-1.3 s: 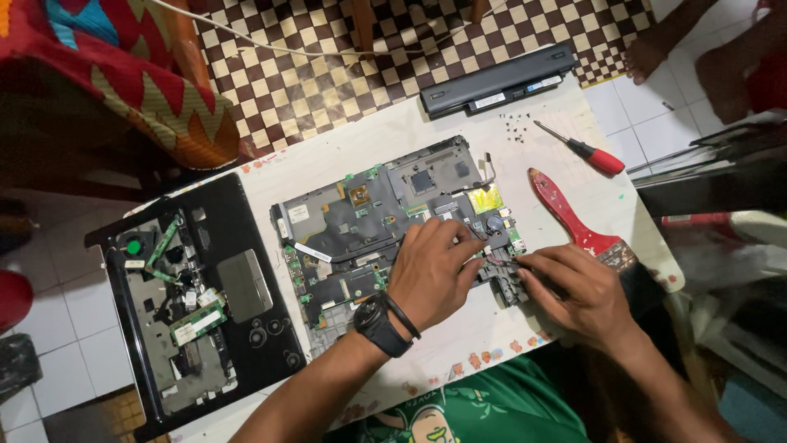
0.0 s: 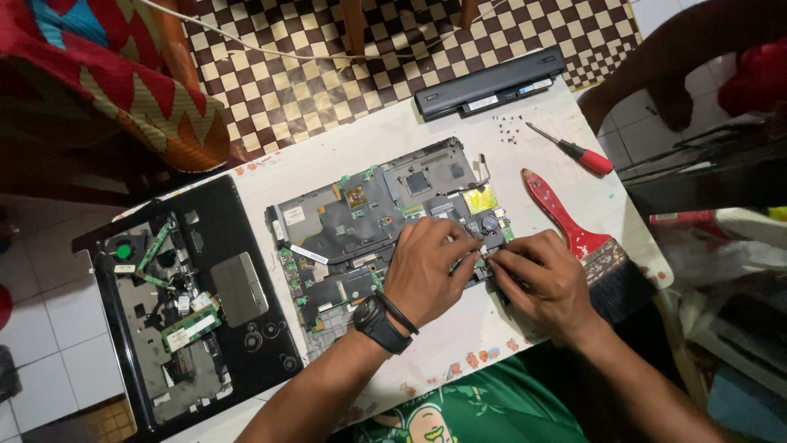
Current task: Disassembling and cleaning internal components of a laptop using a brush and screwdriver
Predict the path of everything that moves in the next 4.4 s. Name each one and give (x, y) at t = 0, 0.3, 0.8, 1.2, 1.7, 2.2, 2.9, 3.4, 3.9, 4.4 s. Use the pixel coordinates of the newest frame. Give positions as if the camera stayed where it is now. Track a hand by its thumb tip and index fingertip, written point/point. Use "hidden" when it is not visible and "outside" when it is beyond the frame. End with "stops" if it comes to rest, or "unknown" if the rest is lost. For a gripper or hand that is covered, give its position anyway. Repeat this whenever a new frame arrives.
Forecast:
right hand: (493, 266)/(492, 258) (495, 263)/(494, 257) (491, 258)/(494, 253) (486, 256)/(493, 256) (483, 255)/(490, 256) (485, 253)/(489, 255) (512, 260)/(512, 251) (487, 261)/(493, 255) (484, 252)/(488, 254) (484, 252)/(489, 255)

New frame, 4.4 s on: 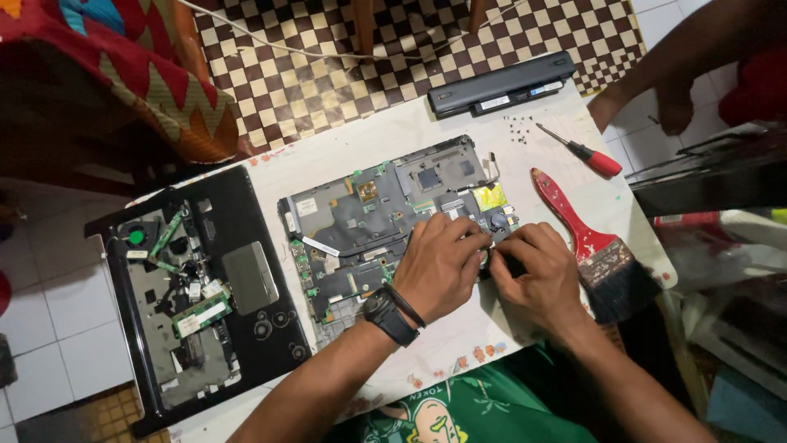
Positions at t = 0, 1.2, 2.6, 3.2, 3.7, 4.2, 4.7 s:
left hand: (483, 253)/(491, 244) (483, 251)/(485, 246) (487, 252)/(485, 249) (484, 253)/(482, 250) (448, 263)/(446, 248) (300, 304)/(287, 282) (242, 334)/(231, 316)
right hand: (493, 249)/(498, 252) (505, 247)/(509, 243) (507, 256)/(498, 243) (508, 257)/(500, 245) (500, 255)/(497, 242) (496, 257)/(493, 243) (511, 263)/(494, 241)

